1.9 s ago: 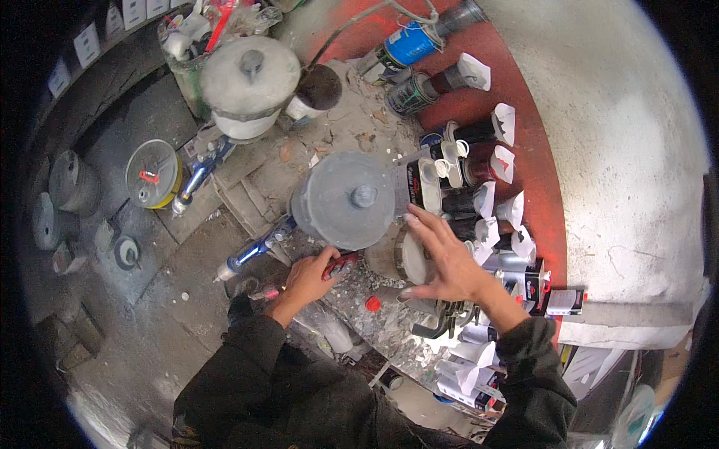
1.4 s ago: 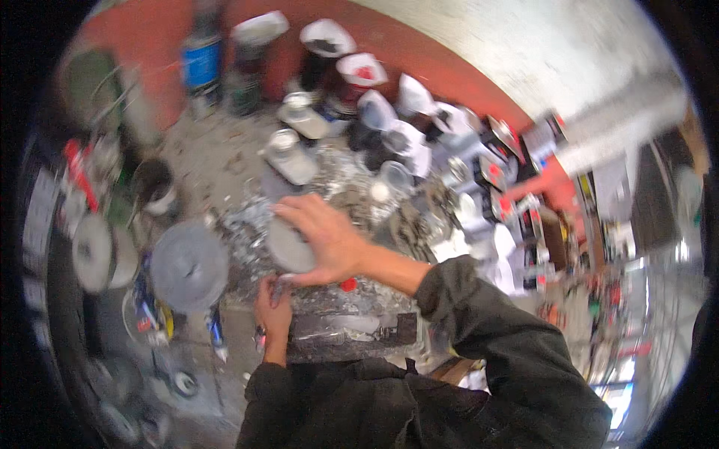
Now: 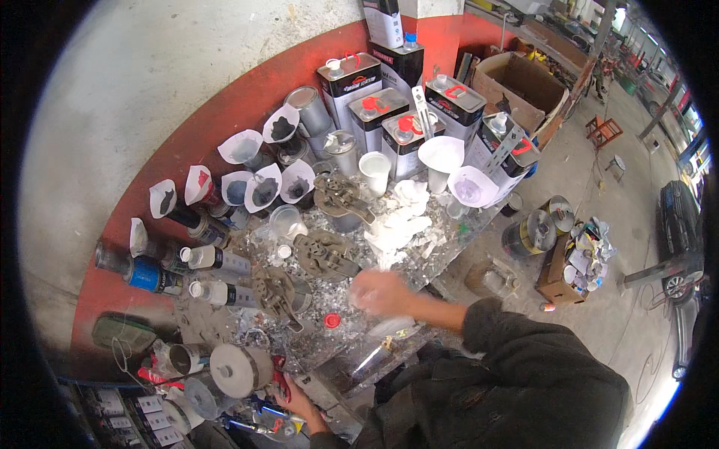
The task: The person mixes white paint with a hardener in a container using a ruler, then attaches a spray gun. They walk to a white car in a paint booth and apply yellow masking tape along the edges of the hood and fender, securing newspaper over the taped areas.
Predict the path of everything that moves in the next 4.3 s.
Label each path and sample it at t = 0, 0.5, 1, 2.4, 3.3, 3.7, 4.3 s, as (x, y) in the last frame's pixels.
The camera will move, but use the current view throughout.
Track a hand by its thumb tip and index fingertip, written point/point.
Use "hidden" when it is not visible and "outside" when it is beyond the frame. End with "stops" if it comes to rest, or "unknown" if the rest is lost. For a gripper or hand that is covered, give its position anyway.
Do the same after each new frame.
red spray gun with lidded paint cup: (253, 372) (268, 385) (297, 321) (449, 300) (637, 375) (659, 364) hidden
white wiping rag: (391, 233) (394, 234) (354, 302) (471, 244) hidden hidden hidden
left hand: (286, 375)/(280, 375) (314, 386)/(311, 387) (359, 347)/(357, 348) (468, 345)/(460, 329) (653, 338)/(649, 340) (668, 348)/(667, 345) unknown
right hand: (355, 303)/(354, 286) (401, 233)/(403, 228) (336, 332)/(321, 269) (505, 368)/(517, 331) (635, 369)/(637, 365) (656, 364)/(657, 363) unknown

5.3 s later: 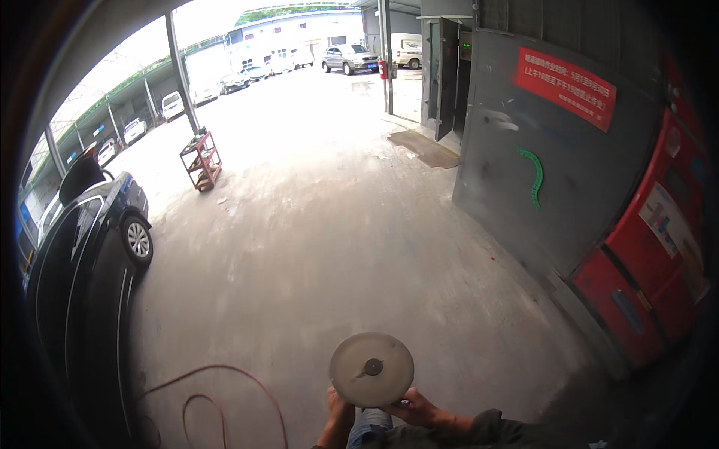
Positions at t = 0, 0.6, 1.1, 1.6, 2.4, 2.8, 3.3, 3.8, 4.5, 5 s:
red spray gun with lidded paint cup: (372, 376) (377, 186) (369, 122) (389, 97) (401, 88) (423, 83) (449, 87) (462, 73) (464, 74) (471, 79)
gray metal paint booth door: (447, 79) (447, 79) (447, 79) (447, 79) (447, 79) (447, 79) (461, 86) (476, 69) (429, 77) (434, 72)
left hand: (350, 381)/(358, 379) (349, 190)/(356, 196) (352, 135)/(357, 139) (379, 111)/(377, 105) (394, 93)/(395, 92) (420, 87)/(419, 88) (446, 88)/(446, 88) (460, 75)/(460, 75) (467, 75)/(468, 75) (467, 80)/(466, 82)
right hand: (380, 406)/(377, 396) (364, 201)/(366, 201) (364, 129)/(364, 129) (379, 104)/(382, 104) (414, 98)/(415, 99) (433, 88)/(436, 87) (441, 82)/(442, 86) (463, 84)/(463, 86) (433, 81)/(433, 84) (431, 76)/(431, 78)

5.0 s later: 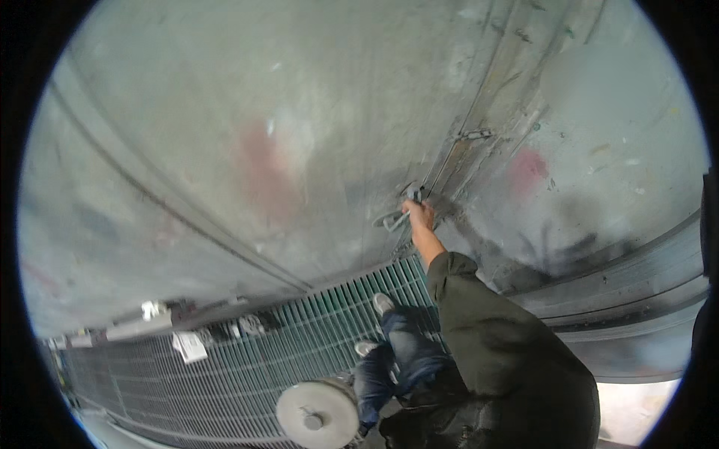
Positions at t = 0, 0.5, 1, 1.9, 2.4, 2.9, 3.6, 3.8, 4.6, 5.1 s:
red spray gun with lidded paint cup: (326, 413) (421, 260) (414, 282) (431, 260) (368, 424) outside hidden hidden hidden hidden
gray metal paint booth door: (281, 140) (321, 79) (352, 82) (311, 65) (311, 65) hidden hidden hidden hidden hidden
left hand: (325, 383)/(303, 365) (399, 260)/(400, 253) (406, 261)/(403, 256) (394, 287)/(396, 277) outside outside outside unknown
right hand: (405, 201)/(407, 204) (403, 224)/(405, 216) (421, 215)/(423, 204) (431, 239)/(431, 233) (400, 422)/(385, 415) outside unknown

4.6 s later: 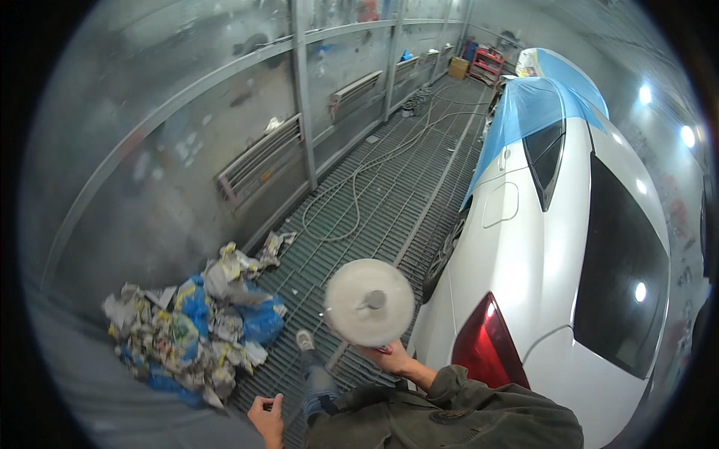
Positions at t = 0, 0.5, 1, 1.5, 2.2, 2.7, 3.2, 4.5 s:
red spray gun with lidded paint cup: (370, 309) (444, 224) (476, 135) (479, 105) (475, 104) (474, 102) (480, 116) (483, 108)
left hand: (278, 395)/(273, 404) (318, 179)/(307, 187) (333, 189)/(329, 181) (368, 152)/(367, 154) (411, 109)/(411, 110) (417, 95)/(416, 97) (430, 95)/(429, 97) (451, 84)/(450, 87)
right hand: (357, 346)/(355, 336) (410, 221)/(411, 223) (445, 120)/(446, 121) (458, 96)/(462, 97) (466, 98)/(466, 99) (467, 98)/(469, 101) (474, 113)/(476, 115) (478, 109)/(478, 109)

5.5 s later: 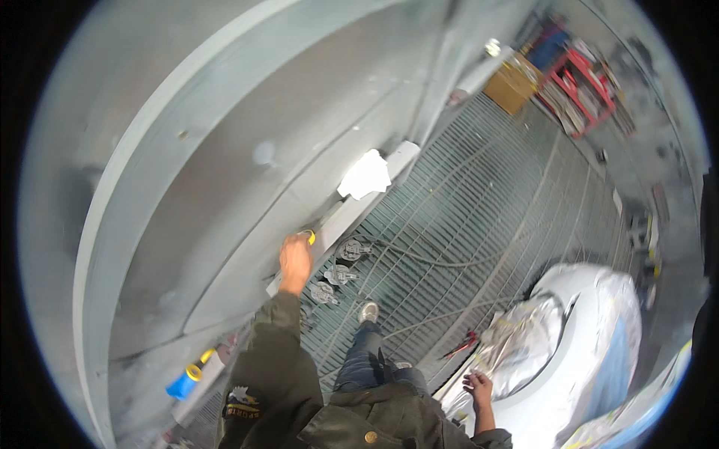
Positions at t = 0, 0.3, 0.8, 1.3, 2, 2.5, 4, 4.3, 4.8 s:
roll of yellow masking tape: (308, 237) (420, 311) outside (424, 445) (428, 439) outside outside outside outside
left hand: (309, 244)/(311, 239) (402, 330)/(413, 327) outside (428, 439)/(423, 439) (430, 430)/(428, 432) (453, 416)/(453, 417) (461, 408)/(461, 407) (466, 409)/(466, 409) (466, 410)/(467, 410)
right hand: (471, 376)/(469, 372) (438, 407)/(436, 405) outside outside/(422, 445) (427, 441)/(433, 440) outside outside outside outside

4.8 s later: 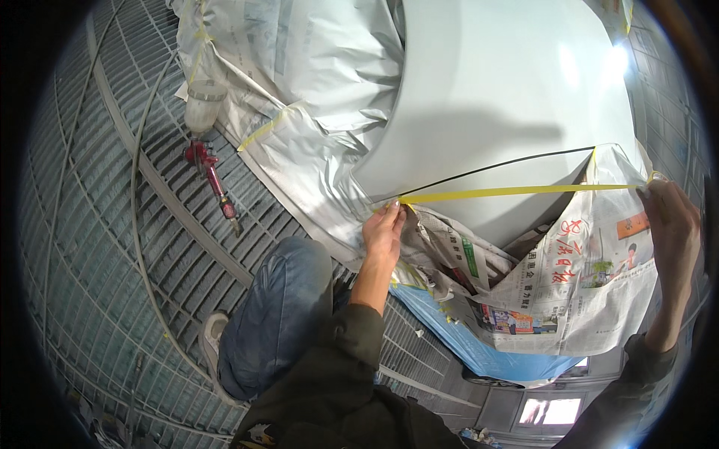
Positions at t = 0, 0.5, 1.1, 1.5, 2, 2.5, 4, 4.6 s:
roll of yellow masking tape: (657, 183) (657, 176) (660, 166) (661, 173) (664, 180) (660, 175) (651, 165) (643, 154)
left hand: (395, 202)/(394, 200) (398, 199)/(397, 198) (401, 198)/(397, 198) (401, 198)/(396, 200) (399, 199)/(397, 205) (389, 216)/(388, 218) (437, 229)/(424, 204) (441, 226)/(431, 202)
right hand: (648, 194)/(653, 196) (649, 189)/(653, 188) (649, 183)/(653, 182) (652, 190)/(656, 188) (651, 198)/(656, 195) (649, 192)/(654, 193) (645, 171)/(649, 175) (636, 158)/(643, 160)

